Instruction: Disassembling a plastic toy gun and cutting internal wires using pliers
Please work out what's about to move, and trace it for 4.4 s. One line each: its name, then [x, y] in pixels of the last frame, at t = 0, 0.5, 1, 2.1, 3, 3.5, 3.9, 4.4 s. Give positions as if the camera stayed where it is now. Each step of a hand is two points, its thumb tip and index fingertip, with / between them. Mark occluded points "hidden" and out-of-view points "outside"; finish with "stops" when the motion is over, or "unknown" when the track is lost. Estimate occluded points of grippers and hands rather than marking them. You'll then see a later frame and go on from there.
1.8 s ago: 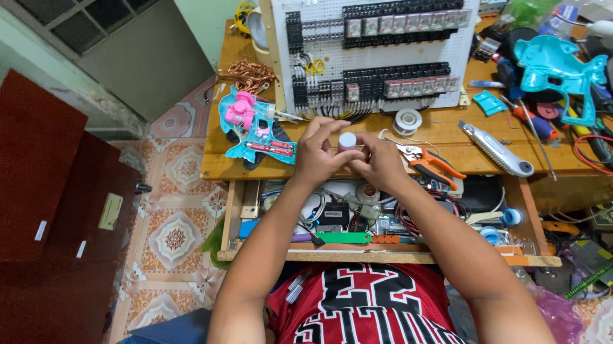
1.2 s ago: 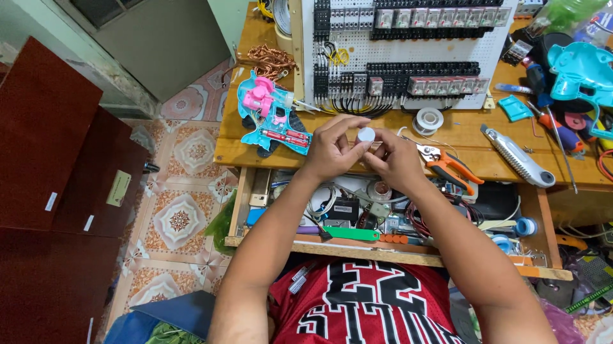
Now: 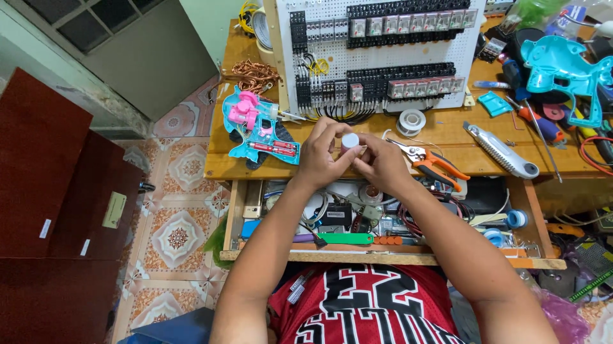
white bottle cap: [350, 140] [347, 137] [343, 133] [212, 174] [227, 161] stops
left hand: [358, 147]/[350, 130] [354, 140]/[354, 125] [353, 142]/[344, 124] [225, 179]/[199, 168] [226, 171]/[217, 164] [273, 153]/[265, 150] [266, 147]/[257, 146] [258, 153]/[249, 148]

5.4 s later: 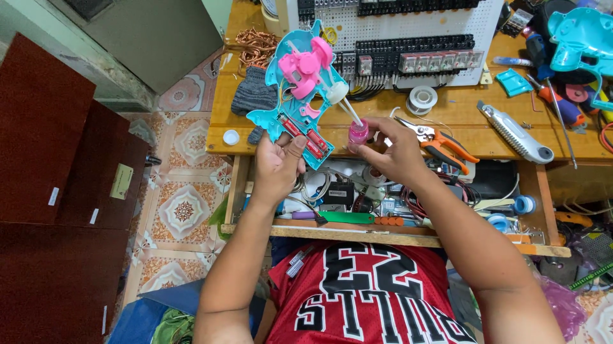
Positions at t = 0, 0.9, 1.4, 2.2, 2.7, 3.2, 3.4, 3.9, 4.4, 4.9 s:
turquoise toy gun half with pink mechanism and batteries: [296, 97] [330, 104] [332, 104] [337, 97] [333, 94] [334, 96] [337, 97] [336, 98] [333, 103] [332, 105]
left hand: [305, 130]/[298, 124] [319, 138]/[308, 136] [318, 139]/[306, 136] [318, 132]/[316, 121] [315, 129]/[317, 113] [313, 130]/[314, 110] [313, 130]/[317, 111] [312, 129]/[315, 116] [310, 132]/[312, 122] [312, 135]/[313, 125]
right hand: [352, 147]/[359, 122] [360, 144]/[362, 118] [365, 140]/[367, 116] [365, 137]/[367, 112] [369, 129]/[363, 119] [368, 132]/[364, 121] [362, 141]/[371, 120] [365, 137]/[373, 120] [361, 142]/[371, 124] [357, 142]/[366, 124]

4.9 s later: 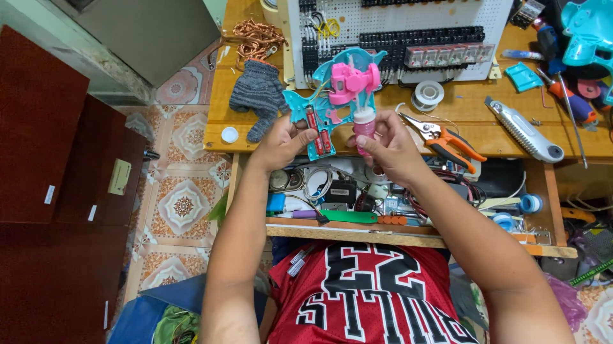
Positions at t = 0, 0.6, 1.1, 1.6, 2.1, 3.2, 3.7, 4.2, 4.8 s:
turquoise toy gun half with pink mechanism and batteries: [333, 100] [333, 102] [328, 100] [334, 96] [325, 103] [322, 105] [322, 106] [326, 106] [331, 107]
left hand: [313, 130]/[314, 120] [313, 133]/[315, 121] [313, 130]/[315, 115] [314, 121]/[318, 116] [327, 124]/[328, 134] [334, 119]/[331, 140] [325, 123]/[327, 143] [327, 127]/[335, 125] [324, 125]/[334, 126]
right hand: [359, 138]/[369, 119] [357, 137]/[364, 122] [366, 132]/[360, 126] [365, 129]/[363, 121] [361, 136]/[359, 128] [357, 142]/[354, 128] [357, 140]/[353, 128] [356, 147]/[358, 126] [343, 140]/[353, 114]

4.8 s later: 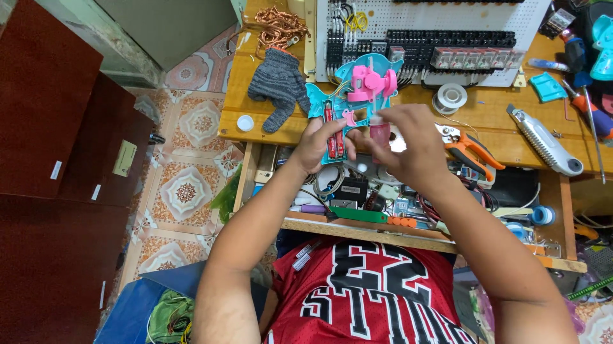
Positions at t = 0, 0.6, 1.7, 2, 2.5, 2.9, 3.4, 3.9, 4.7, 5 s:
right hand: [364, 135]/[378, 109] [347, 129]/[348, 113] [358, 124]/[353, 113] [359, 122]/[354, 112] [357, 122]/[354, 115] [401, 100]/[397, 96] [407, 102]/[412, 92] stops

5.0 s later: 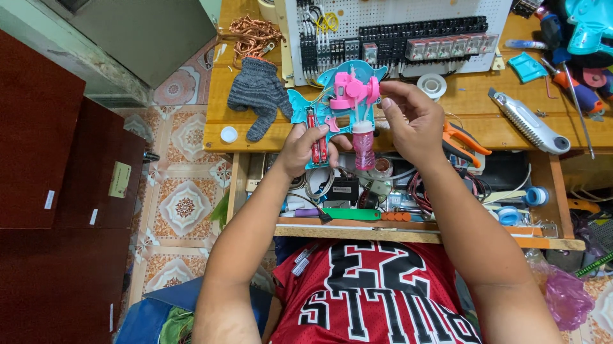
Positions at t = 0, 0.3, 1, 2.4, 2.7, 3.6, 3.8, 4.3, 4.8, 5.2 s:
small pink bottle: [364, 148] [364, 148] [349, 134] [357, 152] [366, 167] [367, 169] [367, 169] [367, 169] [367, 168] [366, 153]
turquoise toy gun half with pink mechanism and batteries: [333, 108] [333, 108] [310, 98] [330, 110] [347, 124] [348, 125] [348, 125] [348, 125] [348, 123] [338, 112]
left hand: [324, 126]/[335, 134] [324, 126]/[335, 135] [304, 117]/[319, 127] [319, 129]/[327, 137] [333, 142]/[353, 143] [333, 142]/[355, 140] [332, 142]/[353, 141] [334, 143]/[355, 142] [333, 142]/[352, 143] [331, 132]/[344, 136]
right hand: [386, 100]/[383, 86] [385, 101]/[382, 86] [372, 112]/[363, 97] [397, 107]/[382, 80] [404, 106]/[376, 86] [406, 114]/[372, 89] [405, 114]/[371, 89] [401, 116]/[372, 89] [374, 119]/[386, 86] [362, 117]/[367, 117]

